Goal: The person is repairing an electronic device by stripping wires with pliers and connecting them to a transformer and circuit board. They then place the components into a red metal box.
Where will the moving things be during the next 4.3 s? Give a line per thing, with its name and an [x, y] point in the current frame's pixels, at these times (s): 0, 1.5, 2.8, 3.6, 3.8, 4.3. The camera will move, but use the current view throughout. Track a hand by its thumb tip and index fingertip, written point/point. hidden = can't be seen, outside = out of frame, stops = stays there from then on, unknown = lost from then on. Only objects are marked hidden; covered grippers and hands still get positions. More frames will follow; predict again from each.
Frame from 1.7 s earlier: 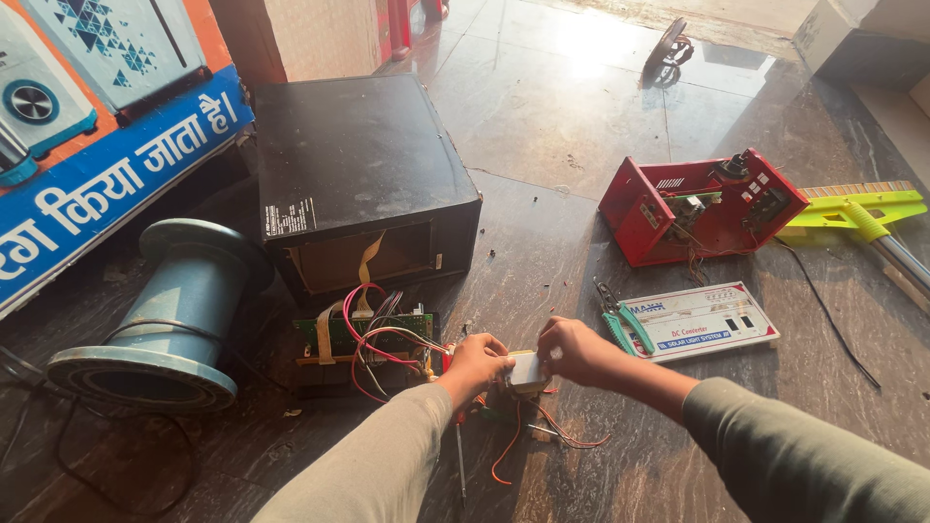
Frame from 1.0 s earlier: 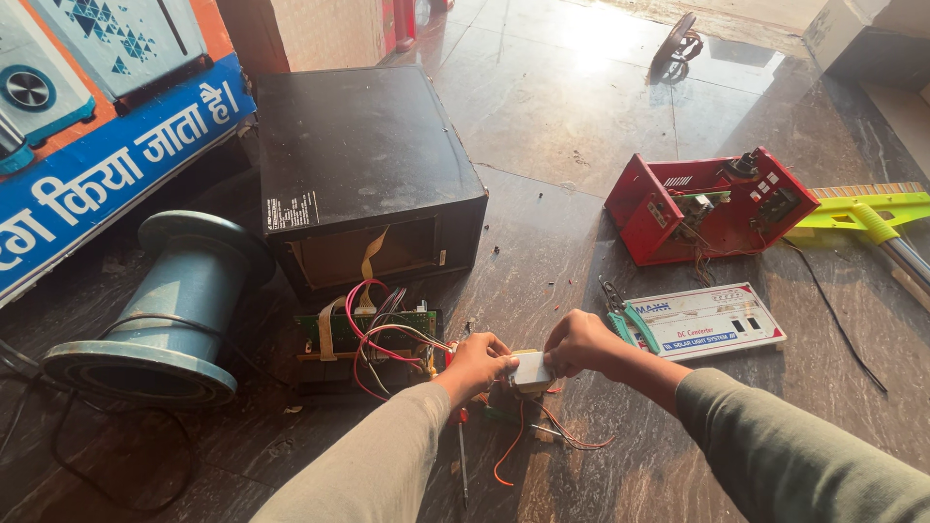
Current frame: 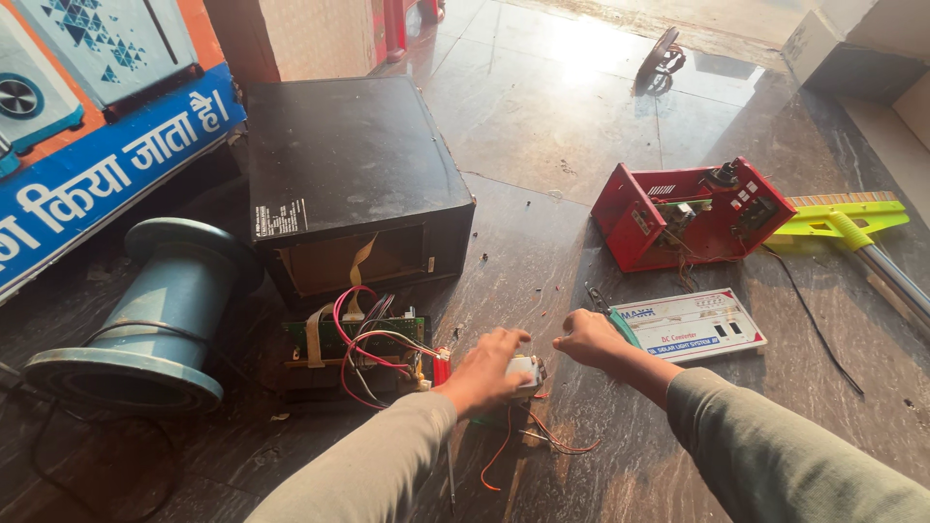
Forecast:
small metal transformer with wires: [525, 373] [502, 308] [504, 313] [502, 317] stops
teal-handled wire stripper pliers: [610, 315] [546, 290] [540, 303] [532, 320] [549, 294] [553, 323]
left hand: [526, 381]/[527, 336] [507, 329]/[488, 297] [502, 335]/[493, 300] [496, 340]/[490, 303] [494, 342]/[489, 304] [489, 344]/[487, 305]
right hand: [551, 343]/[566, 328] [559, 338]/[572, 300] [543, 351]/[567, 328] [527, 349]/[566, 340] [537, 336]/[572, 328] [547, 365]/[583, 349]

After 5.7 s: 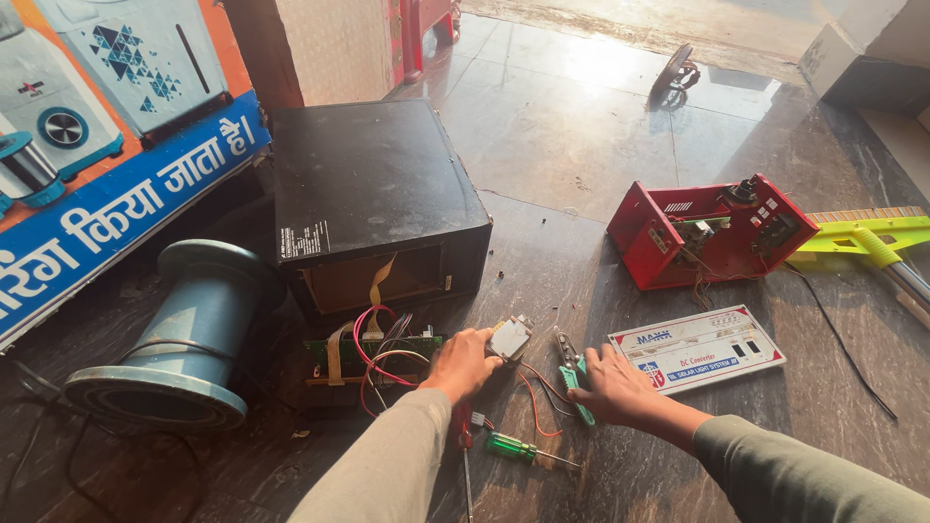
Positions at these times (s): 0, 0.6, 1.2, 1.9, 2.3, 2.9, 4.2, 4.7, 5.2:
small metal transformer with wires: [509, 340] [491, 347] [489, 356] [483, 388] stops
teal-handled wire stripper pliers: [574, 373] [545, 391] stops
green circuit board assembly: [372, 360] [372, 360] [403, 364] [401, 357] [404, 353] [429, 361] [418, 365] [387, 358] [387, 358]
bundle of loose wires with connectors: [395, 368] [395, 368] [395, 368] [395, 368] [395, 368] [395, 368] [394, 224] [341, 235] [396, 258]
left hand: [499, 362]/[491, 332] [484, 373]/[501, 372] [422, 328]/[421, 315] [384, 341]/[390, 334] [378, 346]/[390, 328] [402, 389]/[402, 331] [394, 222]/[406, 234] [353, 238]/[375, 232] [410, 218]/[428, 211]
right hand: [568, 391]/[592, 362] [497, 355]/[522, 348] [512, 361]/[516, 341] [419, 355]/[415, 329] [429, 339]/[421, 321] [477, 357]/[478, 324] [399, 368]/[409, 388] [418, 369]/[417, 381] [436, 317]/[419, 327]

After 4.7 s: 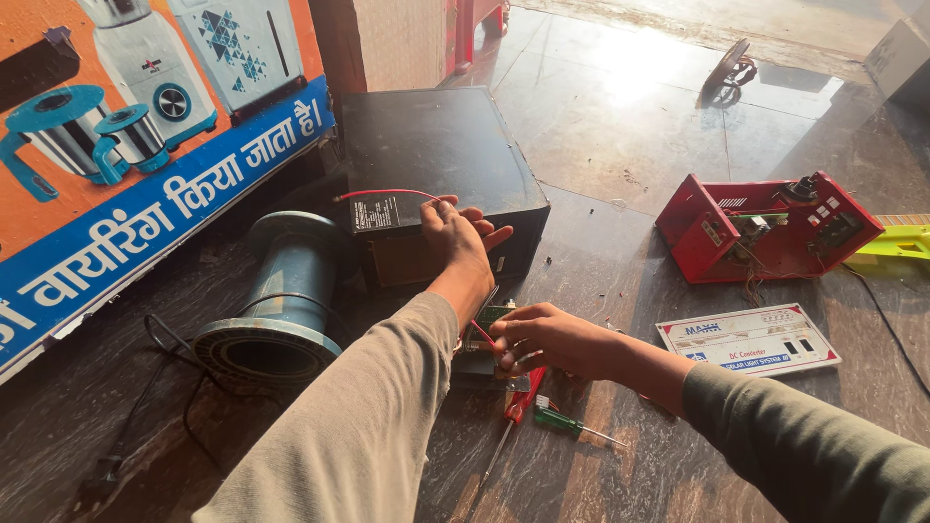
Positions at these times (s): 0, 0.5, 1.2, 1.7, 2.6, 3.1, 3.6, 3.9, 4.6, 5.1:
small metal transformer with wires: [574, 334] [574, 334] [574, 334] [574, 334] [574, 334] [583, 334] [594, 352] [598, 335] [430, 456] [296, 460]
bundle of loose wires with connectors: [433, 200] [485, 222] [584, 281] [555, 322] [619, 240] [647, 276] stops
left hand: [441, 205]/[460, 201] [497, 188]/[512, 182] [560, 277]/[529, 282] [574, 345]/[568, 323] [537, 336]/[559, 307] [536, 367]/[547, 347] [583, 387]/[566, 322] [591, 339]/[593, 339] [460, 452]/[453, 427] [367, 408]/[379, 384]
right hand: [497, 326]/[490, 340] [516, 279]/[501, 287] [609, 228]/[609, 237] [564, 343]/[576, 302] [648, 239]/[643, 253] [560, 373]/[589, 328] [593, 366]/[588, 365] [610, 329]/[583, 347] [500, 421]/[495, 437] [549, 359]/[554, 362]

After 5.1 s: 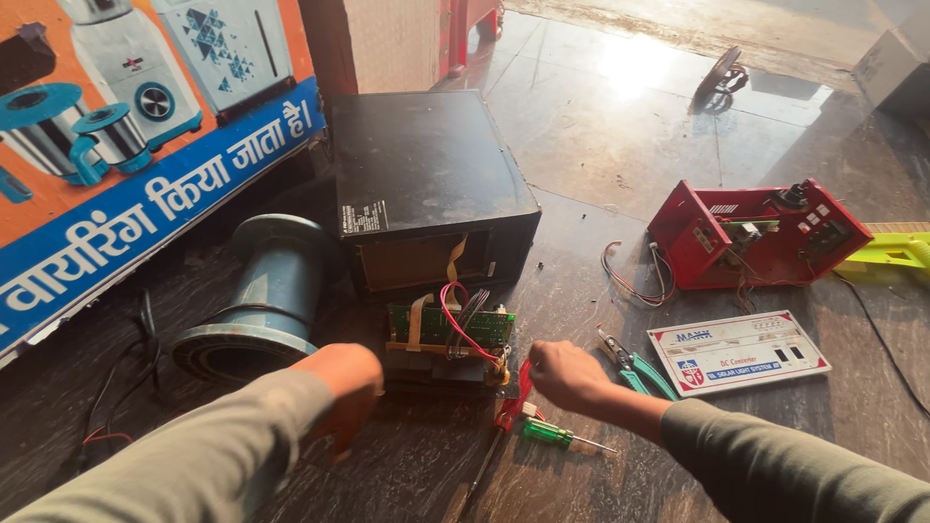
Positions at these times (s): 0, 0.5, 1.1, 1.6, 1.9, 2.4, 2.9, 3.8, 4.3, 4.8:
small metal transformer with wires: [277, 472] [145, 478] stops
bundle of loose wires with connectors: [636, 282] [636, 282] [636, 282] [636, 282] [636, 282] [636, 282] [636, 282] [623, 284] [558, 325] [576, 324]
green-handled screwdriver: [558, 434] [558, 434] [547, 433] [566, 389] [580, 393] [600, 399] [585, 406] stops
left hand: [350, 417]/[363, 391] [471, 323]/[469, 328] [535, 316]/[530, 313] [555, 340]/[542, 326] [533, 367]/[528, 324] [521, 393]/[514, 385] [564, 385]/[552, 404] [574, 336]/[562, 311] [559, 368]/[555, 349] [564, 314]/[546, 345]
right hand: [537, 366]/[542, 369] [501, 350]/[494, 349] [546, 437]/[555, 423] [567, 391]/[568, 371] [527, 392]/[524, 376] [536, 418]/[553, 401] [565, 372]/[554, 372] [603, 314]/[616, 293] [582, 355]/[583, 347] [579, 327]/[584, 312]

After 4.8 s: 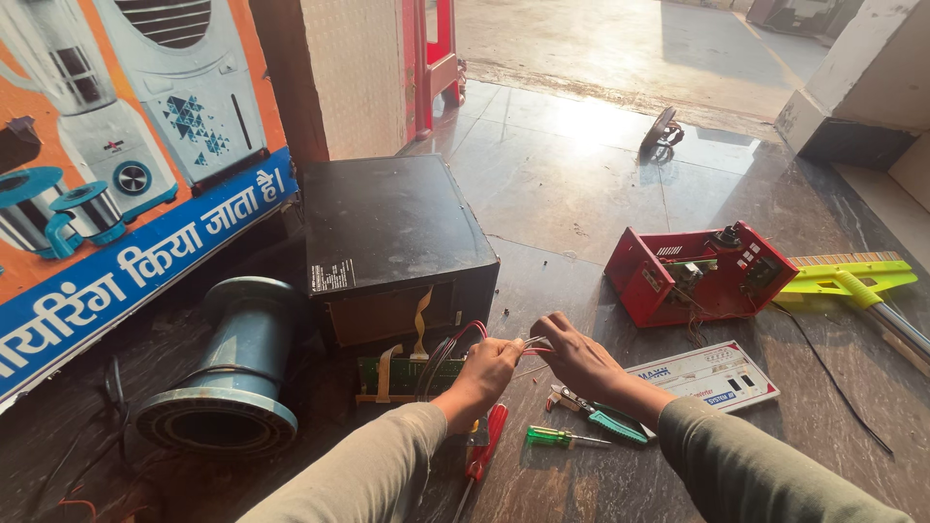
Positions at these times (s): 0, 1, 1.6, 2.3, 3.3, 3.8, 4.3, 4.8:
bundle of loose wires with connectors: [532, 347] [513, 417] [504, 390] hidden hidden hidden hidden hidden
left hand: [521, 339]/[508, 371] [509, 431]/[483, 419] [518, 372]/[513, 394] [357, 478]/[333, 465] [568, 385]/[564, 322] [636, 366]/[621, 328] [716, 346]/[693, 299] [702, 352]/[687, 315]
right hand: [535, 350]/[540, 337] [518, 420]/[514, 418] [509, 354]/[501, 370] [520, 417]/[514, 411] [599, 379]/[606, 357] [661, 338]/[676, 315] [733, 333]/[759, 326] [756, 340]/[777, 334]

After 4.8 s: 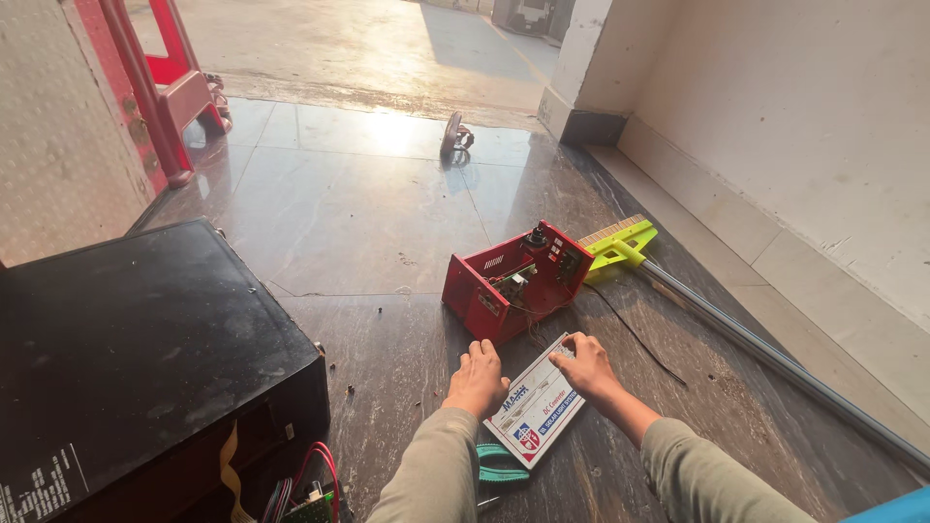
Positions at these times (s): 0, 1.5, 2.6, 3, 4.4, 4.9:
open red metal box: [517, 282] [516, 286] [482, 333] [482, 337] [475, 323] [479, 318]
left hand: [508, 381]/[486, 344] [483, 387]/[458, 347] [448, 402]/[402, 352] [441, 412]/[399, 354] [412, 348]/[370, 326] [421, 397]/[378, 332]
right hand: [548, 351]/[562, 335] [485, 320]/[494, 315] [446, 383]/[428, 361] [441, 390]/[423, 365] [424, 371]/[413, 332] [432, 379]/[426, 343]

